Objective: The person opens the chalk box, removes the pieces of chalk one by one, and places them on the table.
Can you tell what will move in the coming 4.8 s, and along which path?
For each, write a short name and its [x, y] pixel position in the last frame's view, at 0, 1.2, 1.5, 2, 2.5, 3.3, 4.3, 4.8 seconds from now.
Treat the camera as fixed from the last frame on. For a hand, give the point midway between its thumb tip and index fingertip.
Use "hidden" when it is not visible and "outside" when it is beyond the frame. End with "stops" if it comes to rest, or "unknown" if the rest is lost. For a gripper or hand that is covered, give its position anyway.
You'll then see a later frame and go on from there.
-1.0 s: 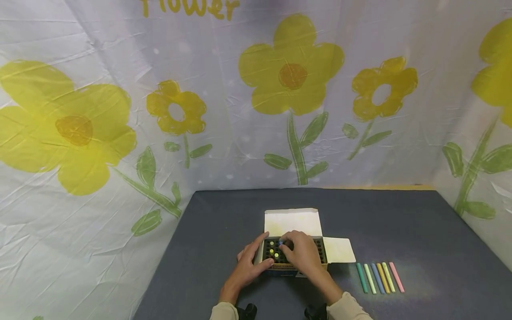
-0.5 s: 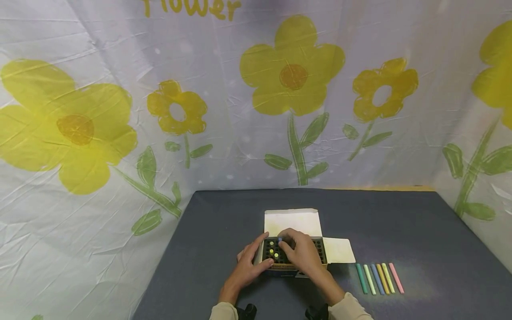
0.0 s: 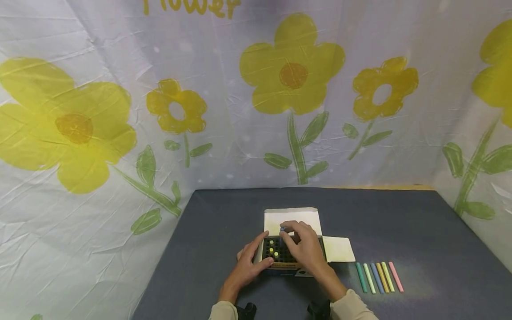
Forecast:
blue chalk stick: [282, 236] [314, 245] [326, 246] [344, 246] [368, 252] [400, 271] [403, 274] [404, 276]
right hand: [276, 230] [306, 232] [321, 233] [339, 233] [361, 238] [387, 257] [387, 256] [369, 236]

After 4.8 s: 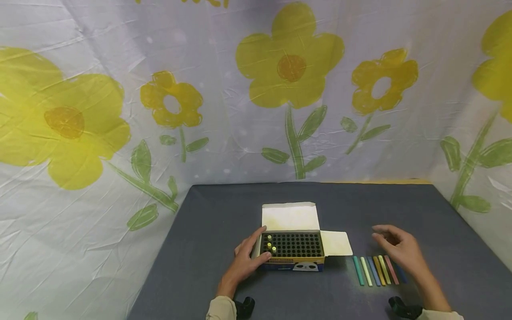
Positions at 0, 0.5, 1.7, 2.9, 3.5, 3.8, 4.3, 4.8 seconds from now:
pale yellow-green chalk stick: [274, 249] [274, 249] [274, 249] [273, 249] [272, 247] [274, 244] [287, 237] [309, 236]
right hand: [366, 231] [338, 228] [274, 246] [267, 248] [266, 244] [269, 236] [284, 225] [305, 222]

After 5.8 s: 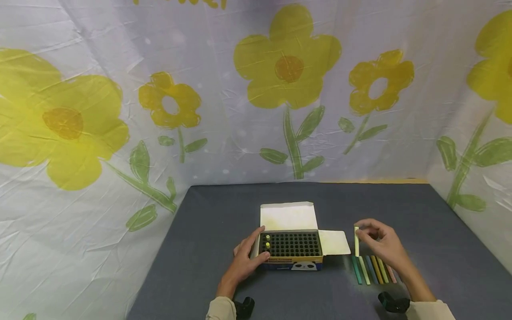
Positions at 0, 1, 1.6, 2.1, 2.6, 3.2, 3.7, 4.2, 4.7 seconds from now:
pale yellow-green chalk stick: [357, 242] [404, 261] [405, 268] stops
right hand: [351, 229] [390, 248] [389, 255] [380, 242] [358, 226] [319, 228] [288, 233] [270, 240] [263, 245]

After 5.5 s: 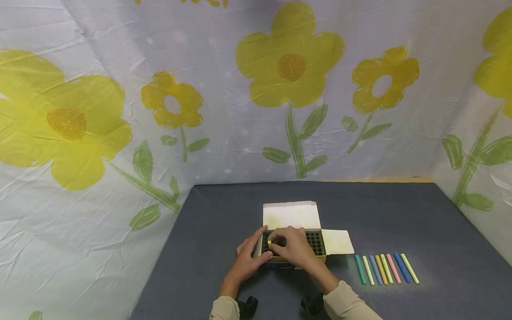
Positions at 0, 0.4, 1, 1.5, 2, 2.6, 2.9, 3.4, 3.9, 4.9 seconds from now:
yellow chalk stick: [270, 243] [269, 242] [271, 238] [283, 236] [305, 236] [335, 235] [352, 237] [381, 242] [409, 257] [417, 267]
right hand: [264, 243] [264, 242] [266, 229] [278, 224] [300, 222] [328, 222] [344, 224] [373, 228] [396, 241] [399, 252]

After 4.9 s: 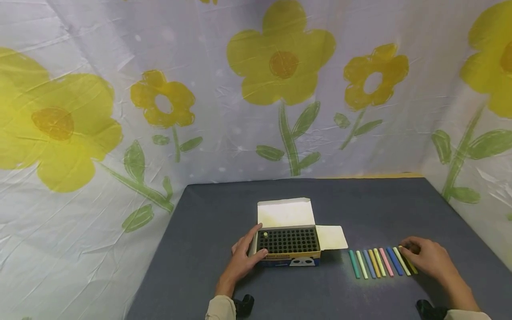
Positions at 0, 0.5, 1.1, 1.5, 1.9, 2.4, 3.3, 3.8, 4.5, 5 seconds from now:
right hand: [392, 246] [385, 231] [350, 222] [329, 221] [311, 222] [292, 227] [268, 233] [263, 233] stops

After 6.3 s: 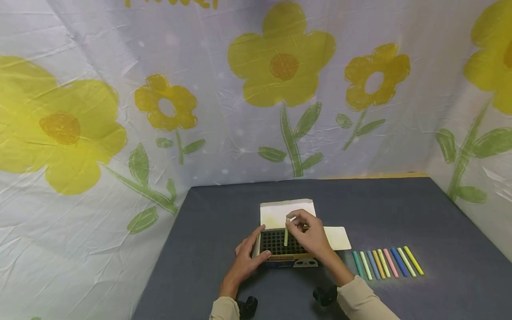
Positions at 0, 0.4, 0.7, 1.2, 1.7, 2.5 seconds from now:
pale green chalk stick: [286, 233] [301, 233] [318, 235] [336, 236] [358, 240] [409, 248]
right hand: [282, 220] [296, 221] [313, 222] [330, 224] [351, 227] [397, 233]

